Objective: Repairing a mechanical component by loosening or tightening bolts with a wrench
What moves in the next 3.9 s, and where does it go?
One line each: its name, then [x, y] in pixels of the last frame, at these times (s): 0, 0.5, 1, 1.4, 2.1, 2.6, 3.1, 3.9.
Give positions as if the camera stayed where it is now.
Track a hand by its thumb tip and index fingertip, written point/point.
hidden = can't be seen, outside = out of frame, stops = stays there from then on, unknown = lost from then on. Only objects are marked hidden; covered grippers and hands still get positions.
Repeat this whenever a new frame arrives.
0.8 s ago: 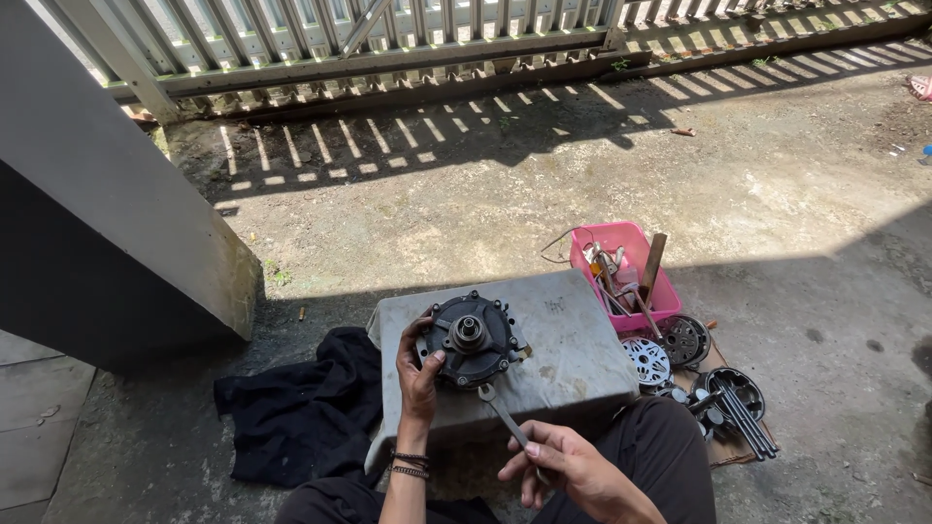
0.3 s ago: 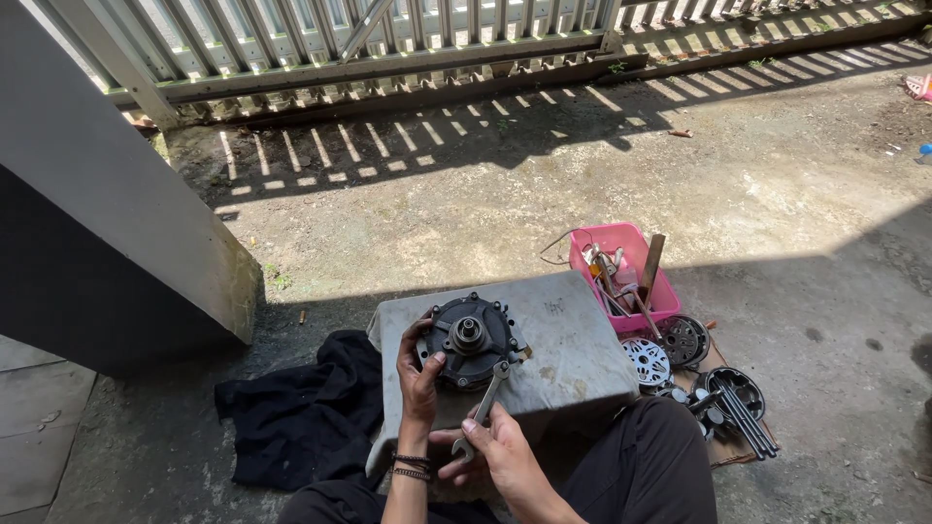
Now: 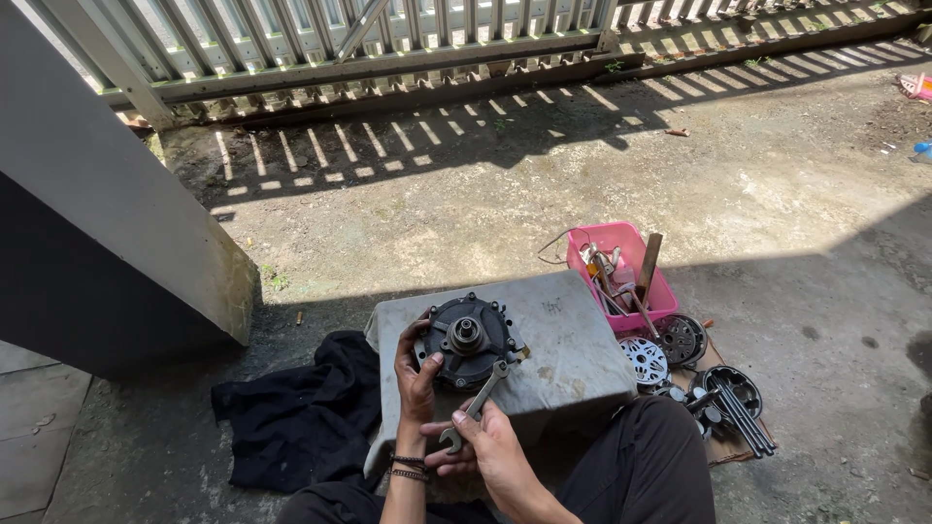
metal open-end wrench: [476, 405] [468, 399] [480, 402] [551, 380] [507, 416] [474, 400] [466, 395] [577, 367]
right hand: [460, 412]/[454, 413] [451, 403]/[444, 403] [467, 411]/[464, 413] [560, 379]/[560, 392] [502, 441]/[498, 441] [456, 413]/[456, 414] [448, 404]/[444, 404] [584, 373]/[577, 379]

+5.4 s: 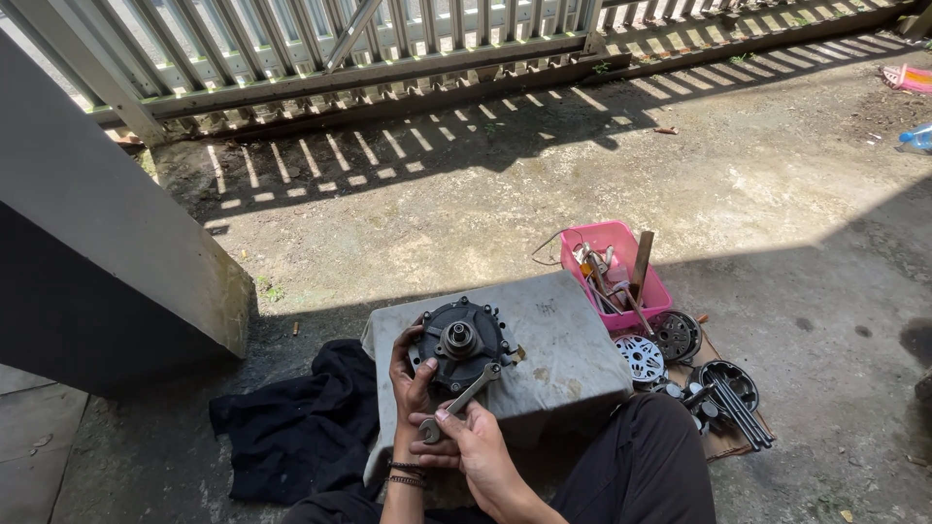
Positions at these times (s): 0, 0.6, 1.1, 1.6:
metal open-end wrench: [462, 400] [459, 396] [456, 392] [525, 405]
right hand: [443, 409]/[436, 411] [440, 404]/[434, 404] [441, 400]/[433, 398] [534, 416]/[525, 418]

